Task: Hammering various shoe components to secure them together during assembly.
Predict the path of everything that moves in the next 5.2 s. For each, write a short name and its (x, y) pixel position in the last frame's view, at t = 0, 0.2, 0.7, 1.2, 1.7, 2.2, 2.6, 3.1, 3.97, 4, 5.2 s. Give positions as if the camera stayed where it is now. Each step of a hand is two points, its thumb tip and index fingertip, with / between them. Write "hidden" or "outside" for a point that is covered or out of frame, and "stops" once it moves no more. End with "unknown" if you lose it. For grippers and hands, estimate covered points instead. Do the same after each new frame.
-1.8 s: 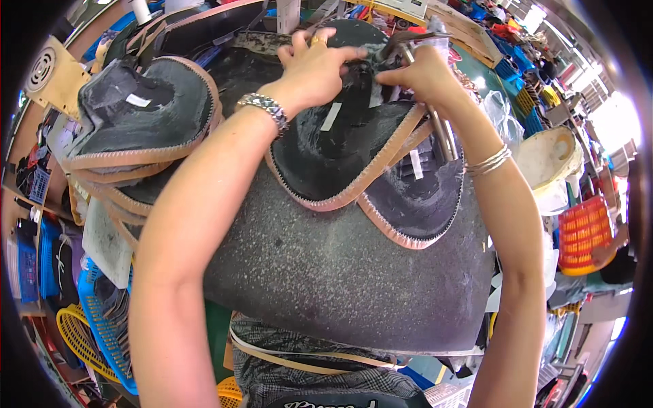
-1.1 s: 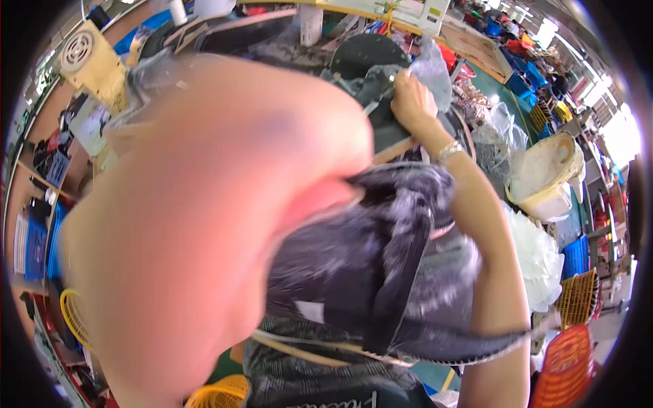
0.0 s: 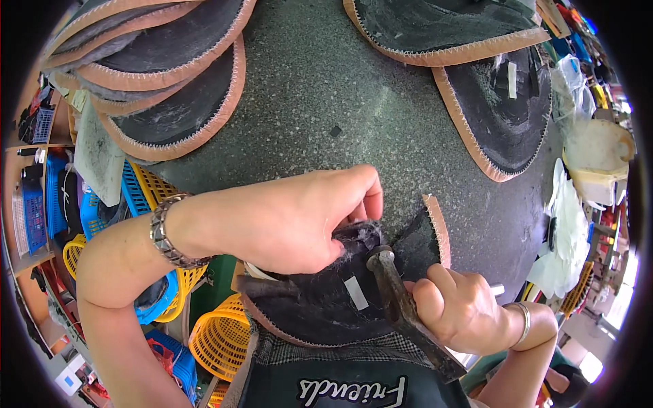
metal hammer: (413, 311) (411, 315) (424, 294) (420, 290) (458, 260) (432, 270) (430, 271) (431, 260) (427, 257) (434, 257) (450, 248)
black shoe upper with tan trim: (342, 291) (341, 296) (340, 285) (336, 281) (339, 283) (342, 284) (350, 290) (347, 288) (350, 287) (351, 287) (357, 282)
left hand: (344, 250)/(364, 217) (335, 258)/(360, 243) (338, 224)/(367, 195) (345, 205)/(353, 191) (325, 211)/(335, 195) (325, 225)/(345, 204) (314, 229)/(332, 214) (322, 230)/(335, 213) (320, 234)/(335, 219) (319, 234)/(334, 221) (305, 236)/(325, 225)
right hand: (419, 298)/(426, 293) (417, 300)/(423, 294) (411, 282)/(426, 272) (416, 288)/(418, 265) (428, 274)/(440, 228) (422, 267)/(429, 253) (426, 264)/(427, 247) (423, 256)/(428, 244) (425, 255)/(430, 239) (426, 254)/(430, 238) (426, 268)/(428, 226)

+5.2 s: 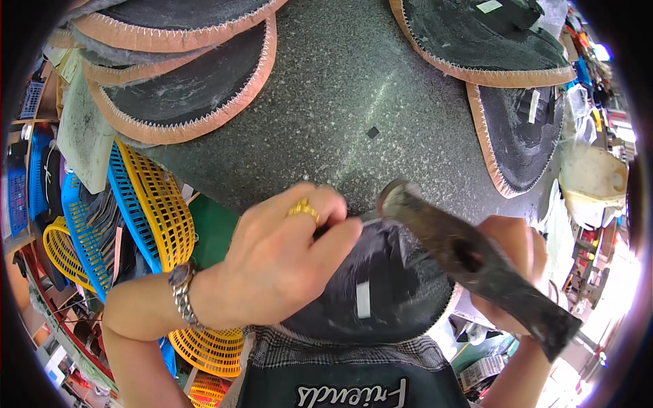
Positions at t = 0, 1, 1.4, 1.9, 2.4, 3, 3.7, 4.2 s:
metal hammer: (474, 263) (458, 255) (429, 268) (440, 262) (438, 249) (434, 239) (437, 236) (421, 252)
black shoe upper with tan trim: (367, 286) (367, 268) (357, 270) (351, 271) (350, 270) (354, 272) stops
small metal awl: (342, 224) (343, 202) (322, 209) (294, 209) (264, 232) (261, 238) (259, 228) (260, 243)
left hand: (329, 240)/(356, 230) (328, 226)/(351, 213) (308, 234)/(329, 217) (304, 228)/(322, 209) (307, 232)/(319, 205) (318, 245)/(310, 202) (315, 231)/(318, 201) (317, 244)/(322, 211)
right hand: (448, 279)/(457, 241) (443, 243)/(454, 234) (438, 253)/(441, 242) (436, 249)/(439, 234) (426, 251)/(437, 228) (422, 235)/(427, 221) (427, 241)/(430, 218) (427, 238)/(429, 225)

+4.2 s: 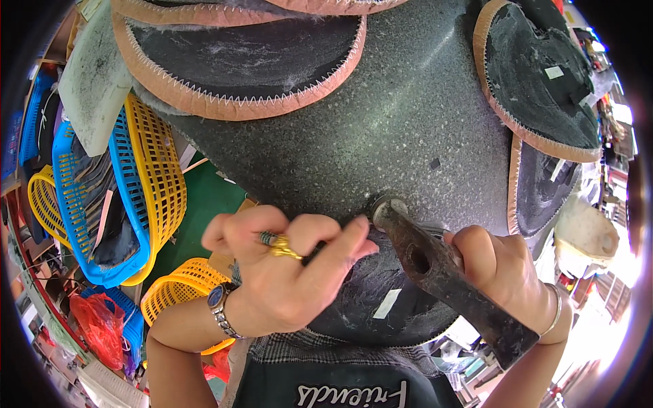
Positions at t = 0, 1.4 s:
metal hammer: (444, 277) (469, 284)
black shoe upper with tan trim: (380, 292) (396, 302)
left hand: (342, 253)/(363, 225) (381, 286)/(378, 266)
right hand: (449, 265)/(457, 255) (469, 290)/(482, 280)

